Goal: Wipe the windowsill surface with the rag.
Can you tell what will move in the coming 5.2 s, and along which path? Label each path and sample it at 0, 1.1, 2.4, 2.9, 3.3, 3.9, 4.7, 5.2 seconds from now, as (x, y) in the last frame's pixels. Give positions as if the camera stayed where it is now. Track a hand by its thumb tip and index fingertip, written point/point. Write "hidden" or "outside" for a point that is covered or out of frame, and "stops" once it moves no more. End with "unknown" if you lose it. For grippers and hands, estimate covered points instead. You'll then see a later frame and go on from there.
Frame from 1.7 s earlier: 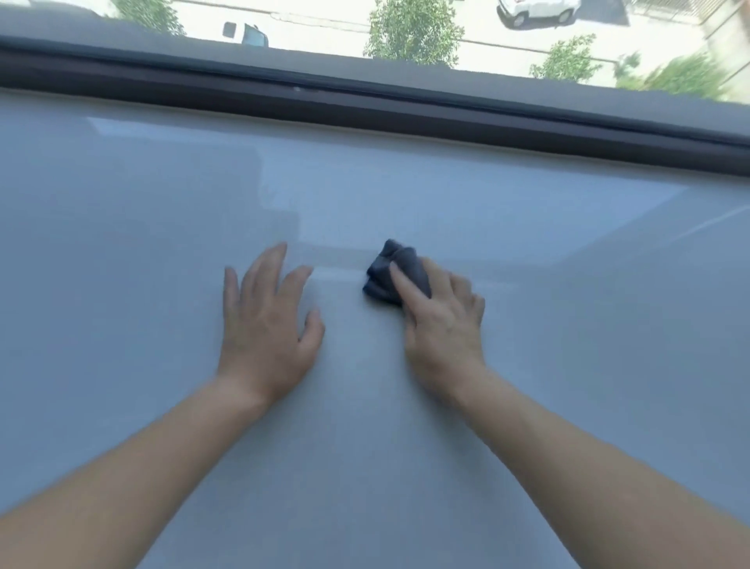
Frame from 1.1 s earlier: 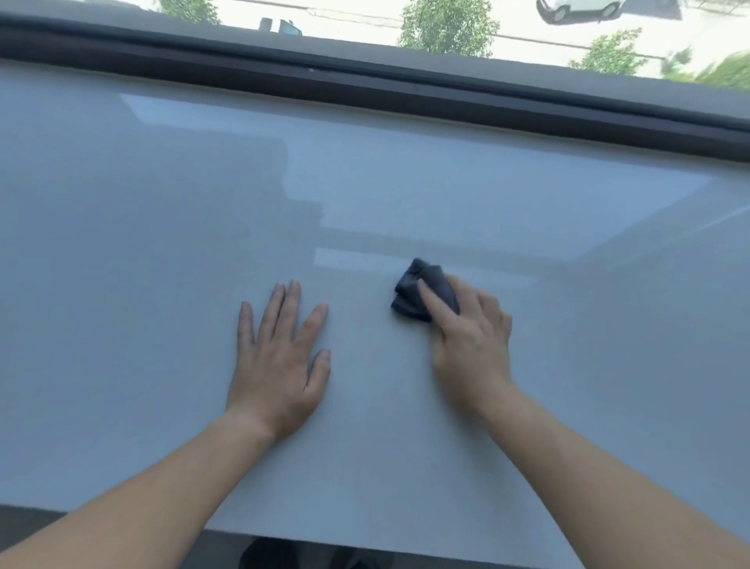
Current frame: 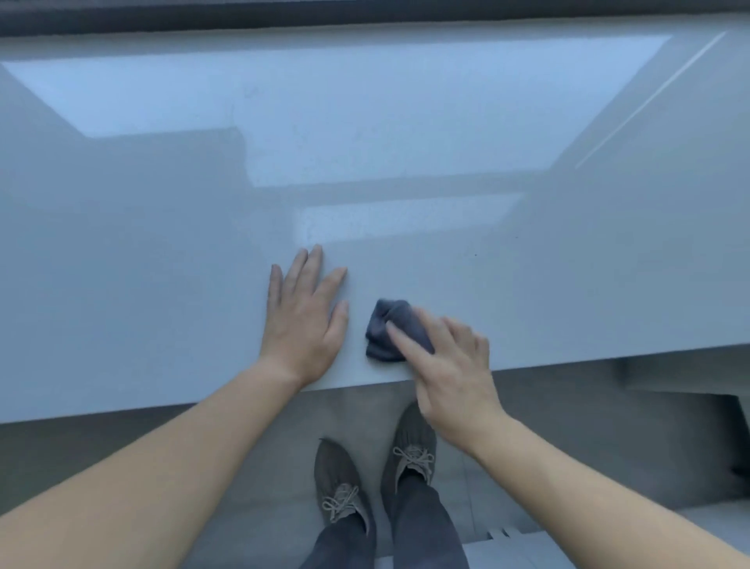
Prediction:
dark gray rag: (397, 332) (509, 248) (437, 133) (403, 89) (379, 54) (447, 47) (453, 112) (465, 175)
left hand: (341, 302)/(340, 268) (392, 266)/(378, 222) (361, 140)/(351, 106) (364, 122)/(350, 91) (364, 124)/(350, 95) (365, 124)/(350, 95) (370, 122)/(354, 98) (423, 208)/(403, 174)
right hand: (423, 369)/(395, 327) (515, 275)/(508, 240) (456, 163)/(438, 124) (420, 117)/(398, 85) (398, 77)/(380, 44) (459, 65)/(447, 39) (479, 145)/(450, 107) (499, 206)/(465, 172)

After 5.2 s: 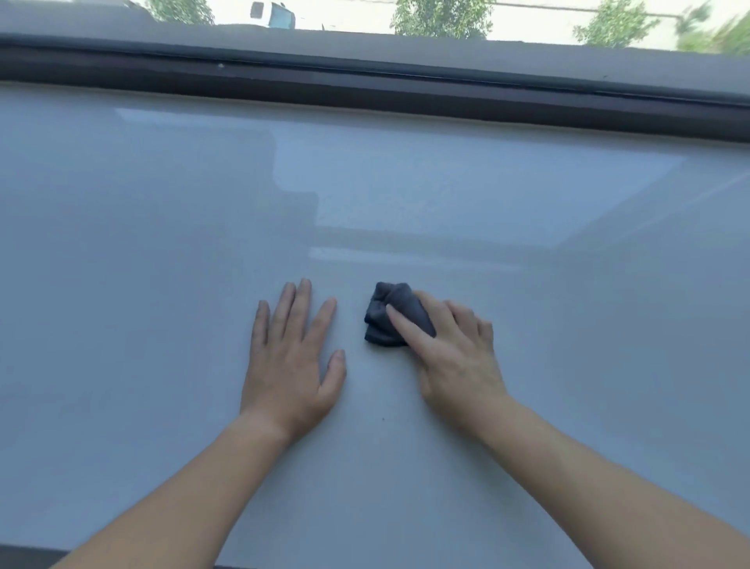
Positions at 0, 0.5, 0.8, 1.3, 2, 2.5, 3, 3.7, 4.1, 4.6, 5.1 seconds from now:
dark gray rag: (397, 314) (429, 336) (392, 426) (402, 495) (483, 503) (469, 505) (488, 359) (480, 237) (489, 178) (428, 142) (556, 141)
left hand: (335, 350)/(327, 299) (337, 353)/(326, 300) (329, 359)/(326, 296) (318, 474)/(323, 403) (338, 473)/(336, 405) (403, 373)/(399, 318) (418, 359)/(403, 301) (411, 253)/(394, 209) (407, 235)/(389, 191) (413, 236)/(388, 199) (430, 227)/(424, 183)
right hand: (430, 358)/(396, 312) (459, 378)/(430, 331) (423, 476)/(391, 420) (433, 538)/(399, 488) (487, 559)/(480, 493) (493, 550)/(465, 500) (520, 399)/(486, 351) (494, 276)/(478, 228) (495, 209)/(489, 170) (445, 167)/(429, 130) (565, 168)/(557, 132)

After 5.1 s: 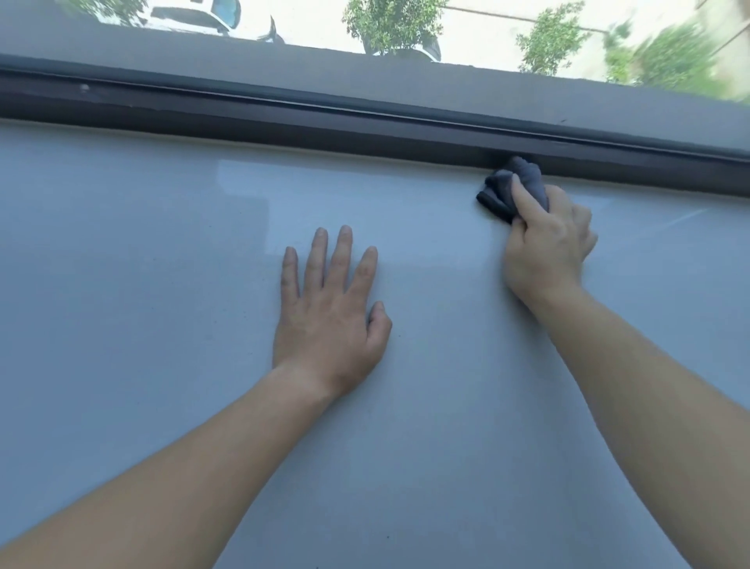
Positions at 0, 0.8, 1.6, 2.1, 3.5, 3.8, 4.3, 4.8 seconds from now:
dark gray rag: (513, 191) (508, 241) (536, 327) (500, 464) outside outside outside (580, 439)
left hand: (373, 302)/(365, 245) (421, 403)/(402, 349) (425, 422)/(406, 360) (416, 419)/(410, 360) outside/(430, 555) outside/(486, 504) (505, 542)/(478, 464) (509, 541)/(478, 465)
right hand: (525, 222)/(515, 182) (526, 285)/(509, 234) (556, 374)/(535, 321) (528, 519)/(499, 459) outside outside outside (610, 479)/(580, 430)

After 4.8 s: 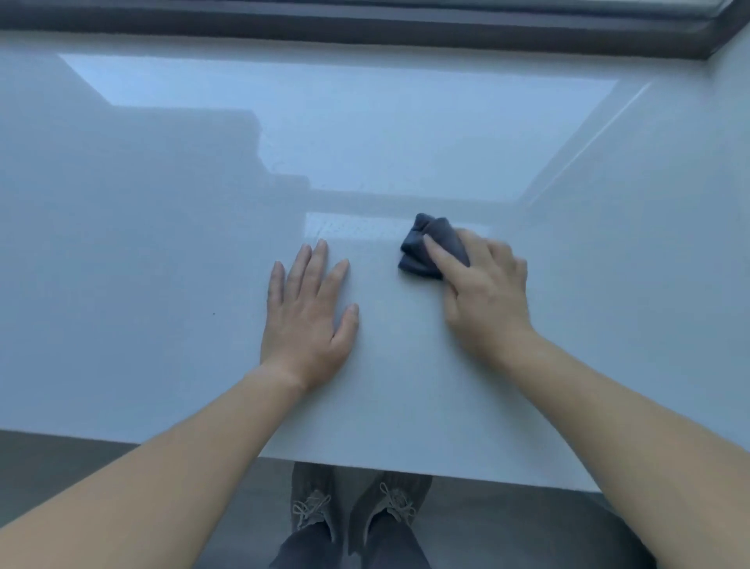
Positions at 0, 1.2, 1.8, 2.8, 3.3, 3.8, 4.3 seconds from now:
dark gray rag: (432, 248) (429, 125) (426, 59) (504, 111) (493, 162) (462, 281) (454, 335)
left hand: (350, 304)/(341, 260) (358, 154)/(349, 123) (365, 145)/(355, 113) (371, 150)/(356, 117) (400, 287)/(387, 250) (398, 290)/(385, 247) (385, 293)/(389, 248)
right hand: (457, 282)/(432, 240) (449, 147)/(427, 117) (443, 86)/(425, 55) (516, 152)/(505, 104) (512, 207)/(495, 157) (491, 324)/(464, 273) (484, 378)/(453, 329)

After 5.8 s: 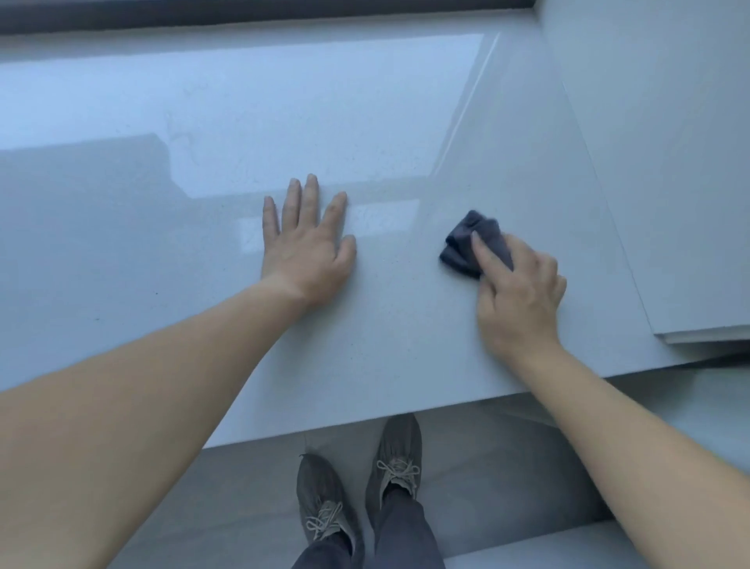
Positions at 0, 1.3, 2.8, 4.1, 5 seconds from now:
dark gray rag: (475, 246) (451, 38) (505, 101) (559, 304) (451, 30)
left hand: (345, 232)/(337, 188) (372, 91)/(357, 53) (376, 76)/(367, 55) (446, 256)/(436, 217) (430, 78)/(415, 55)
right hand: (492, 282)/(476, 239) (464, 62)/(454, 27) (517, 131)/(505, 99) (575, 349)/(557, 299) (465, 58)/(439, 35)

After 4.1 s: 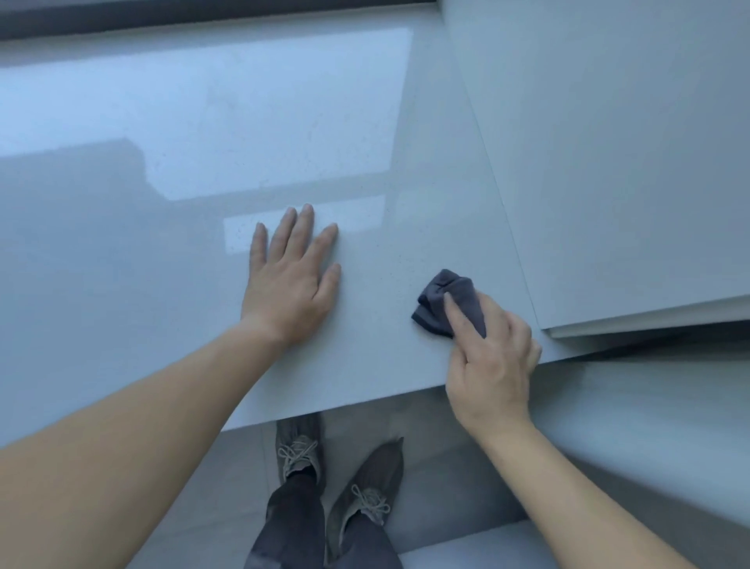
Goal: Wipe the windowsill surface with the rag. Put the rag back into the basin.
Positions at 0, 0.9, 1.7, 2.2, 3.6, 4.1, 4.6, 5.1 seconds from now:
dark gray rag: (449, 305) (347, 32) (414, 17) (440, 133) (218, 388) outside hidden hidden
left hand: (331, 261)/(328, 222) (322, 82)/(313, 58) (311, 87)/(304, 64) (317, 197)/(318, 177) (137, 384)/(153, 353) outside unknown
right hand: (463, 349)/(447, 299) (362, 60)/(337, 37) (403, 43)/(414, 20) (418, 171)/(436, 137) (245, 441)/(199, 398) outside unknown

